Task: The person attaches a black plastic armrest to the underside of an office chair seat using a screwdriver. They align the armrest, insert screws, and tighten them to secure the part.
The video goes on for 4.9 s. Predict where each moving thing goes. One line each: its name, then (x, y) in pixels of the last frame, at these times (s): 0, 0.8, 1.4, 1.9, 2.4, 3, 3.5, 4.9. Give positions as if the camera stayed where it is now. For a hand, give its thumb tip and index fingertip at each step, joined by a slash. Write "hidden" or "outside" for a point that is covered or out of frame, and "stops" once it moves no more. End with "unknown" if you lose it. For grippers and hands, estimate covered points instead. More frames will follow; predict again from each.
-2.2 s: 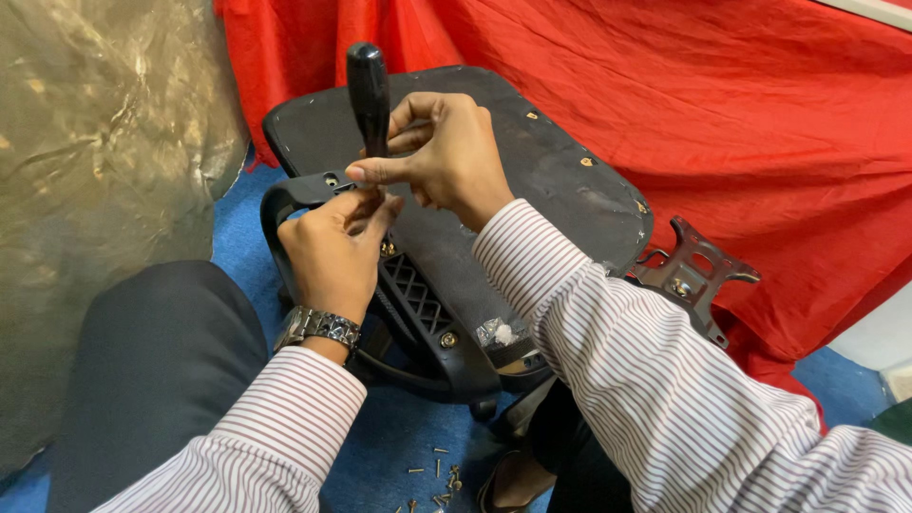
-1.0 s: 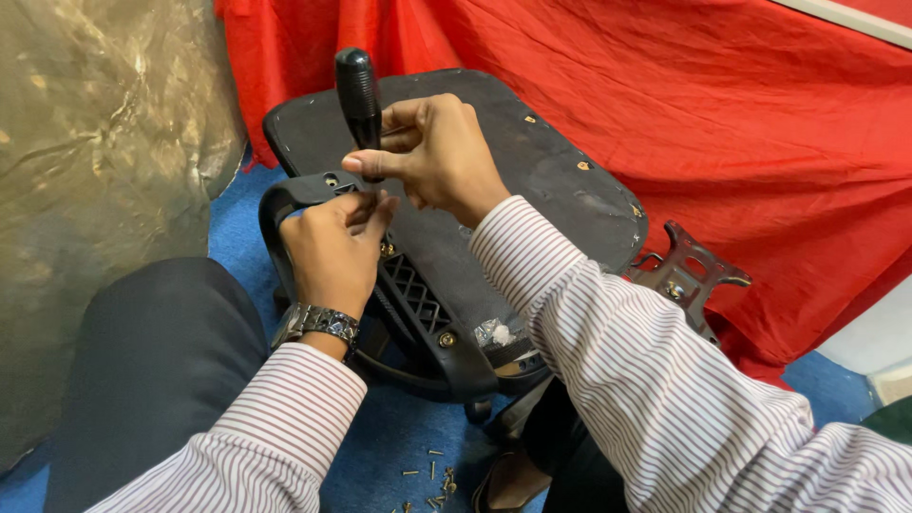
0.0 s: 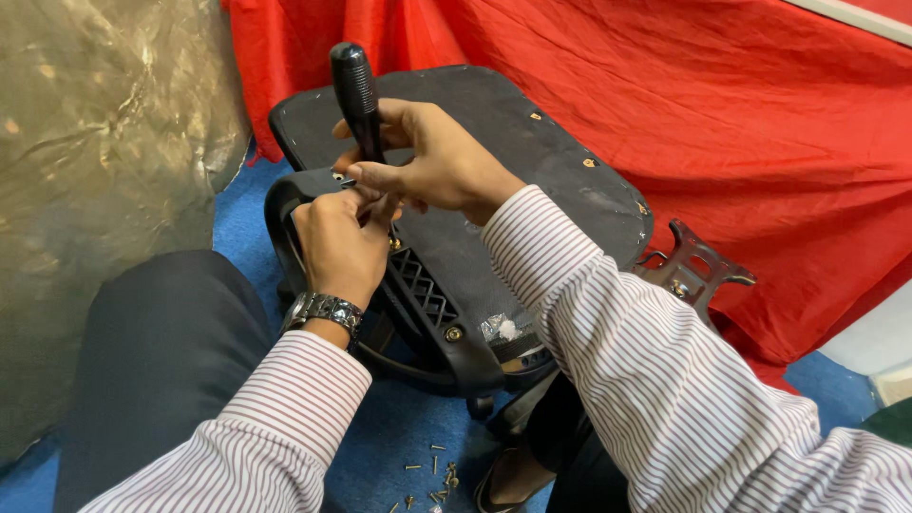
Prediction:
black-handled screwdriver: (369, 137) (374, 135) (382, 136) (382, 133) (381, 134) (373, 135) (391, 138) (394, 138)
right hand: (353, 170)/(349, 132) (356, 156)/(356, 142) (354, 155)/(356, 135) (350, 153)/(362, 125) (351, 158)/(388, 127) (347, 155)/(377, 130) (362, 162)/(407, 148) (365, 175)/(383, 141)

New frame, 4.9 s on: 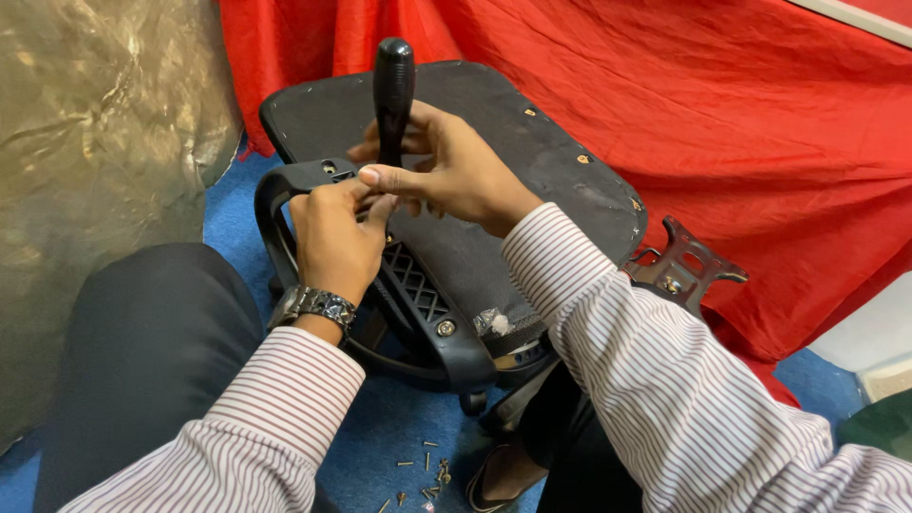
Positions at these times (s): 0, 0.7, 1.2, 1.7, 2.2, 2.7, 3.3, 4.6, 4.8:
black-handled screwdriver: (390, 131) (375, 134) (396, 129) (378, 127) (378, 136) (369, 138) (385, 143) stops
right hand: (361, 168)/(379, 134) (351, 160)/(354, 128) (359, 152)/(374, 130) (354, 154)/(378, 127) (355, 164)/(393, 149) (362, 166)/(395, 147) (360, 172)/(382, 158) (363, 165)/(360, 144) (367, 165)/(374, 139)

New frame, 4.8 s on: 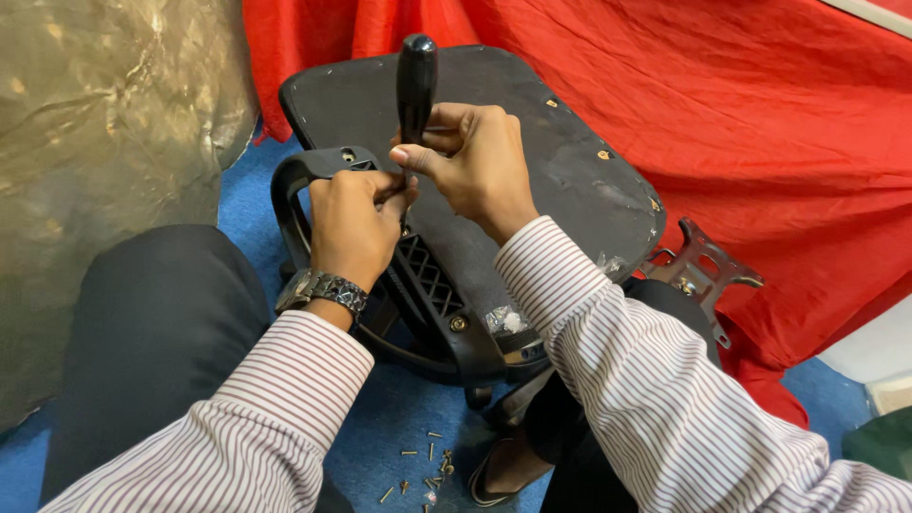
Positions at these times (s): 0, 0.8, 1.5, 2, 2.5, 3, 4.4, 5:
black-handled screwdriver: (412, 127) (409, 133) (400, 126) (412, 129) (417, 125) (542, 110) (473, 185) (467, 210)
black office chair seat: (513, 180) (513, 180) (513, 180) (513, 180) (513, 180) (513, 180) (513, 180) (491, 169)
brass screw: (405, 231) (409, 234) (406, 234) (409, 234) hidden hidden (477, 275) (477, 275)
brass screw: hidden hidden hidden (548, 243) (548, 243) (548, 243) (427, 161) (428, 219)
left hand: (417, 185)/(409, 181) (421, 187)/(410, 185) (411, 185)/(417, 186) (412, 187)/(411, 185) (411, 200)/(407, 192) (442, 214)/(435, 192) (413, 164)/(405, 174) (396, 186)/(387, 217)
right hand: (397, 152)/(405, 126) (395, 161)/(397, 151) (383, 146)/(373, 125) (396, 142)/(406, 128) (400, 134)/(411, 117) (547, 81)/(537, 99) (432, 194)/(437, 171) (435, 215)/(435, 223)

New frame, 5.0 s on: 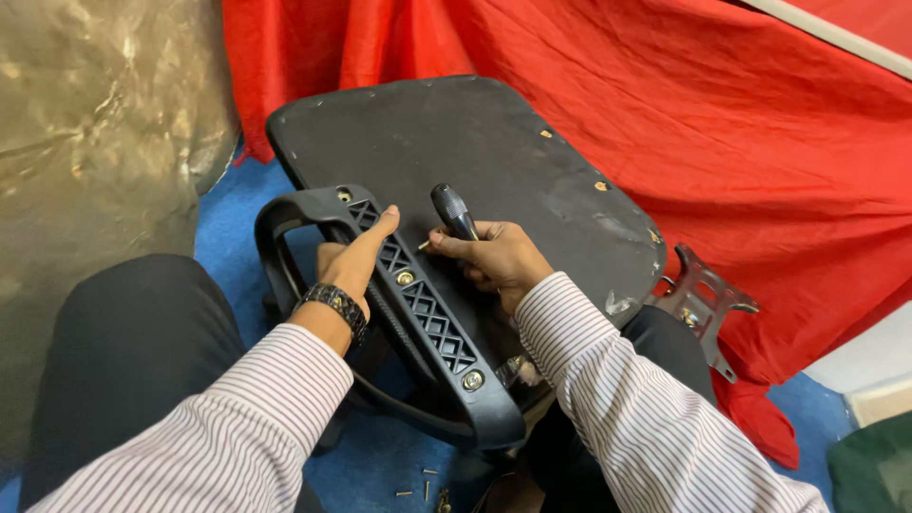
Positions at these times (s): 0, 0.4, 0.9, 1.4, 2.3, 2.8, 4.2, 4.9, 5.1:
black-handled screwdriver: (465, 232) (464, 185) (430, 176) (410, 201) (495, 148) (486, 140) (452, 119) (439, 128) (441, 122)
black plastic armrest: (398, 296) (450, 307) (446, 301) (443, 301) (469, 319) stops
black office chair seat: (492, 200) (476, 181) (452, 168) (475, 174) (513, 224) stops
brass screw: (426, 244) (429, 207) (382, 190) (389, 202) (402, 226) stops
left hand: (393, 208)/(383, 236) (443, 229)/(384, 265) (440, 214)/(372, 222) (435, 234)/(380, 221) (414, 220)/(400, 204) stops
right hand: (432, 238)/(433, 245) (435, 199)/(434, 196) (394, 192)/(396, 183) (387, 216)/(391, 195) (500, 114)/(494, 121) (489, 111)/(488, 112) (437, 98)/(455, 97) (419, 114)/(444, 100) (425, 104)/(450, 99)

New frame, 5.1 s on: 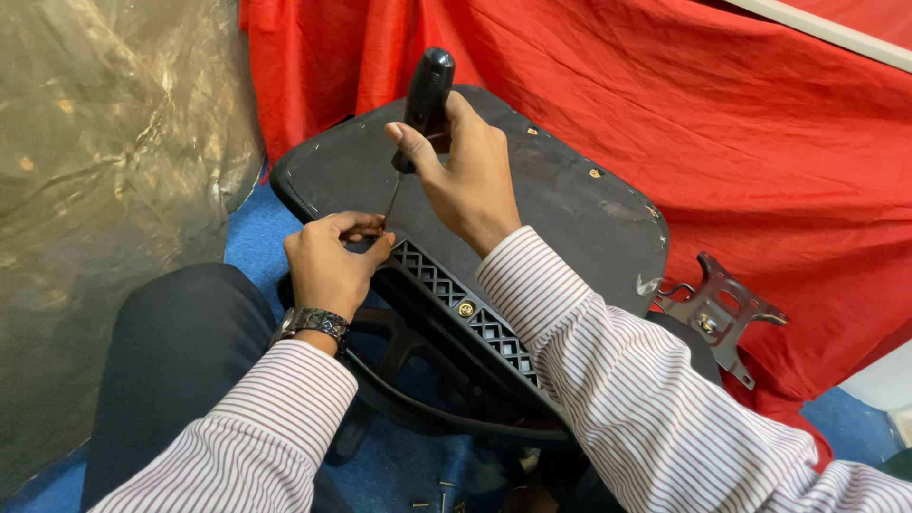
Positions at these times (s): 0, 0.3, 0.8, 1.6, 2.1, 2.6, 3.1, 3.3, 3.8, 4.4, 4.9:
black-handled screwdriver: (412, 144) (413, 144) (410, 143) (417, 143) (417, 148) (408, 145) (394, 142) (399, 141) (414, 144) (402, 141) (437, 154)
right hand: (395, 129)/(420, 123) (393, 128)/(417, 122) (386, 135)/(415, 126) (399, 128)/(420, 121) (399, 132)/(422, 129) (384, 135)/(416, 122) (367, 139)/(410, 124) (371, 137)/(417, 127) (389, 139)/(420, 123) (376, 136)/(410, 134) (415, 131)/(443, 140)

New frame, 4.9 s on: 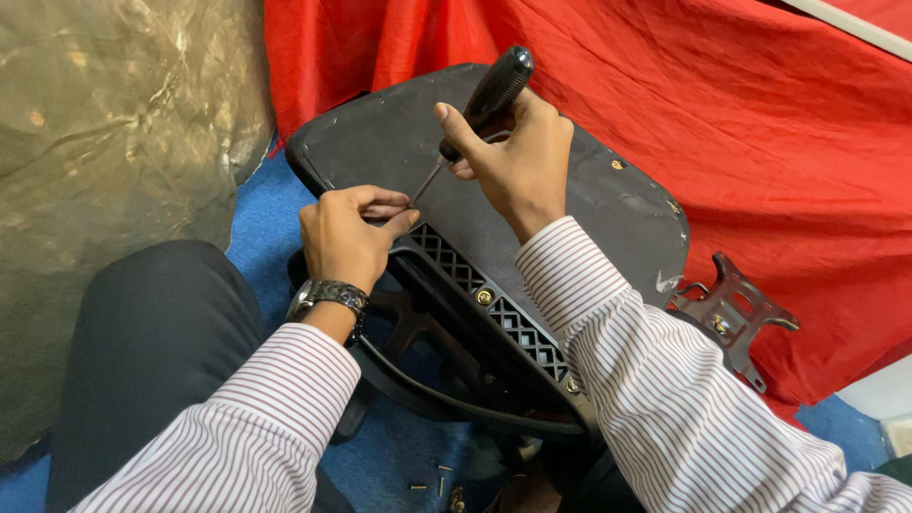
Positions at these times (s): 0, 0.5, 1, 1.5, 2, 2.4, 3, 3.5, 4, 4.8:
black-handled screwdriver: (465, 133) (457, 124) (456, 124) (464, 116) (459, 129) (458, 127) (429, 116) (436, 118) (437, 126) (421, 121)
left hand: (415, 215)/(399, 197) (410, 216)/(397, 195) (409, 219)/(400, 194) (410, 220)/(399, 192) (411, 226)/(394, 197) (412, 225)/(398, 199) (415, 224)/(403, 201) (422, 224)/(403, 196) (415, 194)/(413, 183) (412, 190)/(418, 184)
right hand: (444, 107)/(472, 118) (435, 96)/(464, 107) (431, 97)/(460, 107) (441, 91)/(471, 104) (434, 107)/(467, 117) (430, 107)/(466, 116) (393, 97)/(429, 112) (411, 131)/(426, 112) (403, 138)/(420, 101) (418, 126)/(408, 101)

